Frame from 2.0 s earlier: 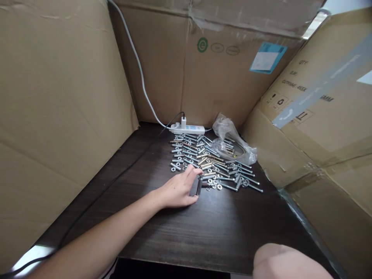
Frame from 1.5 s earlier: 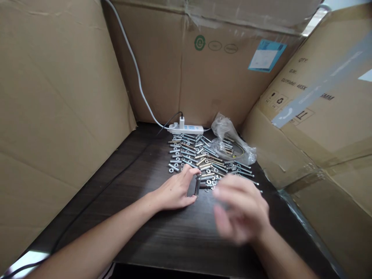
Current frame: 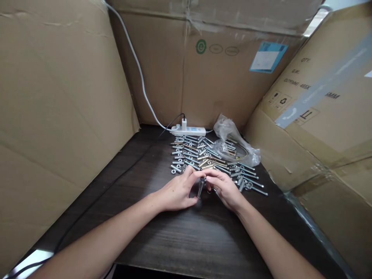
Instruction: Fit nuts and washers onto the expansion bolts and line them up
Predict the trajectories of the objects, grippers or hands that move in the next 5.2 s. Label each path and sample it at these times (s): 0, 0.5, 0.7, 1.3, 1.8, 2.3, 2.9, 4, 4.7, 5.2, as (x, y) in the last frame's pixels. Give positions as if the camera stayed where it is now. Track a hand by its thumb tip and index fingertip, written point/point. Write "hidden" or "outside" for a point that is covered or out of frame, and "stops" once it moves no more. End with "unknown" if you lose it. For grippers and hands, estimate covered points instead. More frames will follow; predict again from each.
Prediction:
silver expansion bolt with nut: (200, 188) (200, 187) (199, 186) (199, 186) (199, 184) (199, 185) (199, 185) (203, 178) (202, 176) (241, 147)
left hand: (196, 197)/(208, 175) (195, 195)/(206, 174) (194, 195)/(205, 174) (194, 195)/(205, 174) (194, 194)/(205, 173) (193, 194)/(205, 174) (194, 194)/(205, 174) (199, 188)/(197, 190) (199, 183)/(197, 188) (193, 182)/(196, 186)
right hand: (206, 178)/(201, 176) (211, 173)/(203, 177) (212, 171)/(205, 173) (207, 176)/(200, 174) (206, 179)/(198, 173) (205, 178)/(200, 173) (207, 176)/(201, 175) (208, 171)/(204, 169) (202, 176)/(200, 176) (239, 149)/(239, 148)

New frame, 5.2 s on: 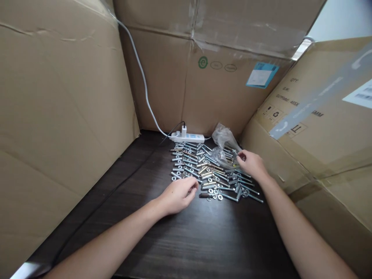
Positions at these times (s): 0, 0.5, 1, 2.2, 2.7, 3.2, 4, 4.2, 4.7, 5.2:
silver expansion bolt with nut: (238, 155) (229, 153) hidden hidden hidden hidden hidden hidden hidden hidden
silver expansion bolt: (196, 181) (196, 181) (196, 181) (196, 181) (189, 175) (188, 175) (189, 176) stops
left hand: (195, 190)/(197, 194) (193, 191)/(195, 193) (190, 186)/(192, 188) (172, 175)/(174, 175) (176, 175)/(177, 174) (175, 176)/(178, 175) (181, 178)/(182, 177) (184, 182)/(186, 181) (186, 182)/(187, 181) (183, 178)/(184, 178)
right hand: (237, 158)/(236, 156) (232, 155)/(229, 153) (218, 184)/(213, 185) (199, 181)/(198, 181) (202, 179)/(199, 178) (202, 179)/(199, 178) (199, 180)/(196, 179) (196, 184)/(190, 179) (192, 186)/(187, 180) (196, 183)/(191, 178)

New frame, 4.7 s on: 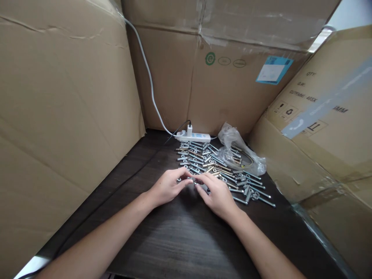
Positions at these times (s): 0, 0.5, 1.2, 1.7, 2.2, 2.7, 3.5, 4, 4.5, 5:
silver expansion bolt: (195, 178) (196, 177) (215, 174) (211, 176) (207, 179) (204, 178) (207, 181) stops
left hand: (192, 181)/(193, 180) (189, 177)/(190, 177) (196, 185)/(196, 181) (197, 181)/(196, 182) (198, 176)/(198, 178) (198, 181)/(199, 181) (191, 181)/(190, 182) (197, 178)/(197, 180) (198, 181)/(198, 181) (189, 184)/(186, 181)
right hand: (198, 186)/(193, 180) (202, 182)/(197, 178) (210, 173)/(209, 175) (208, 176)/(206, 178) (204, 179)/(202, 182) (206, 177)/(201, 180) (203, 182)/(201, 183) (202, 181)/(201, 181) (202, 182)/(200, 182) (202, 184)/(201, 182)

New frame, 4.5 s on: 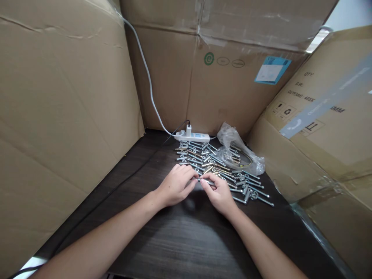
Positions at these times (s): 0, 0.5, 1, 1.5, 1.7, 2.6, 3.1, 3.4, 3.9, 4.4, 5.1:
silver hex nut: hidden hidden (180, 179) (195, 181) stops
left hand: (196, 180)/(197, 181) (188, 184)/(186, 181) (182, 180)/(180, 179) (196, 184)/(194, 184) (196, 185)/(196, 183) (196, 187)/(199, 178) (196, 187)/(199, 178) (196, 183)/(196, 185) stops

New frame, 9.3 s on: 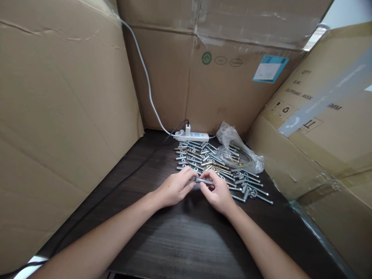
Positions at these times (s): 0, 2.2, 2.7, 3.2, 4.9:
silver expansion bolt: (205, 181) hidden hidden (245, 149) hidden
left hand: (194, 183)/(199, 181) (191, 180)/(195, 169) (191, 180)/(195, 169) (189, 178)/(193, 174) (190, 180)/(194, 177)

